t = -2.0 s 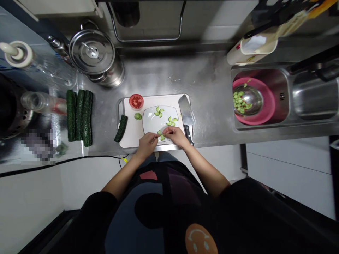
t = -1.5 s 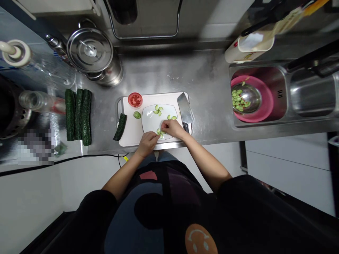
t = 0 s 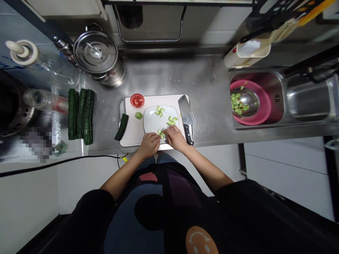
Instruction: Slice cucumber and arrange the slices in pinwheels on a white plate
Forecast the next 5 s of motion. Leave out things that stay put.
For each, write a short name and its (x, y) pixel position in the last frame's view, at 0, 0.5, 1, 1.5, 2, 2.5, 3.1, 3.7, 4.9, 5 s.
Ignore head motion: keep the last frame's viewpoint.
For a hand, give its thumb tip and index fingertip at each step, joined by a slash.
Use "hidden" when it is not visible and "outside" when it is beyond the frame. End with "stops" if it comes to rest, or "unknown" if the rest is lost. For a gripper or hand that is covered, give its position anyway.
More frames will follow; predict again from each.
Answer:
left hand: (158, 141)/(163, 138) (158, 142)/(163, 139) (152, 133)/(154, 130) (159, 136)/(160, 136) (158, 139)/(160, 139) (159, 141)/(161, 137) stops

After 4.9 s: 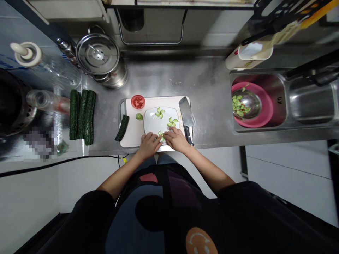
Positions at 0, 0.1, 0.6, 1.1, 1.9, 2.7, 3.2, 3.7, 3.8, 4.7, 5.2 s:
cucumber slice: hidden hidden hidden hidden hidden hidden (139, 117) (154, 126) (155, 126) (153, 125) (152, 124)
left hand: (161, 143)/(163, 137) (161, 143)/(162, 137) (156, 140)/(159, 136) (156, 137)/(161, 133) (156, 142)/(160, 139) (138, 118)/(138, 116) (140, 116)/(138, 117) (155, 128)/(152, 126) (155, 129)/(152, 126) (149, 134)/(151, 129) (150, 136)/(150, 128)
right hand: (165, 139)/(162, 138) (165, 139)/(162, 138) (166, 139)/(162, 137) (166, 140)/(162, 136) (165, 136)/(163, 136) (166, 138)/(163, 137) (168, 132)/(165, 132) (155, 125)/(155, 125) (155, 125)/(155, 125) (155, 124)/(154, 125) (155, 133)/(152, 127)

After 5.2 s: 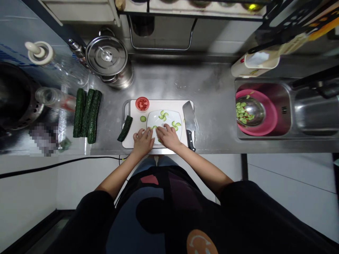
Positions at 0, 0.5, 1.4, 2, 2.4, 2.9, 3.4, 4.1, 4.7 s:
cucumber slice: hidden hidden hidden hidden (144, 119) (152, 129) (151, 126) (151, 124) (152, 123)
left hand: (153, 138)/(153, 130) (153, 138)/(153, 130) (153, 138)/(153, 130) (142, 118)/(141, 117) (142, 119)/(142, 118) (157, 131)/(150, 129) (150, 128)/(152, 128) stops
right hand: (158, 135)/(155, 129) (160, 134)/(154, 129) (159, 133)/(154, 129) (165, 134)/(161, 129) (165, 135)/(160, 130) (156, 130)/(155, 129) stops

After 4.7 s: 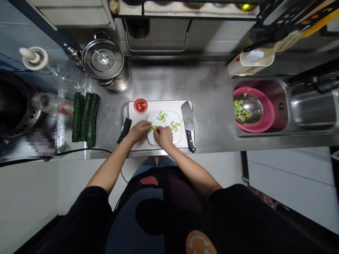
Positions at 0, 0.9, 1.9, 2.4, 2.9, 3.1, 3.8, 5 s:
left hand: (150, 128)/(152, 130) (147, 129)/(153, 127) (148, 130)/(152, 128) (144, 126)/(149, 123) (132, 120)/(132, 117) (133, 110)/(134, 110) (138, 106)/(139, 109) (150, 127)/(151, 128)
right hand: (156, 131)/(155, 132) (154, 135)/(152, 135) (153, 137)/(151, 136) (159, 135)/(155, 131) (176, 136)/(174, 138) (174, 136)/(173, 138) (174, 133)/(171, 134) (153, 129)/(151, 129)

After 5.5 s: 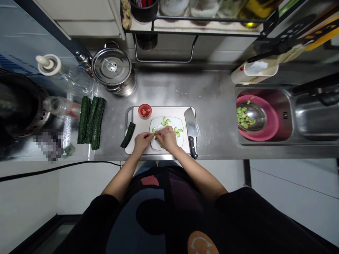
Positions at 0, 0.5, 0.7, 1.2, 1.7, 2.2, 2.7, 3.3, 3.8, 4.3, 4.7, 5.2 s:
left hand: (154, 134)/(154, 135) (153, 134)/(154, 134) (153, 133)/(154, 134) (152, 133)/(153, 133) (144, 124)/(146, 123) (146, 110)/(145, 112) (145, 112)/(147, 112) (166, 123)/(166, 122) stops
right hand: (157, 135)/(155, 137) (157, 133)/(156, 135) (157, 133)/(156, 135) (157, 134)/(156, 135) (159, 134)/(157, 132) (164, 133)/(161, 131) (171, 129)/(168, 129) (168, 122)/(166, 123) stops

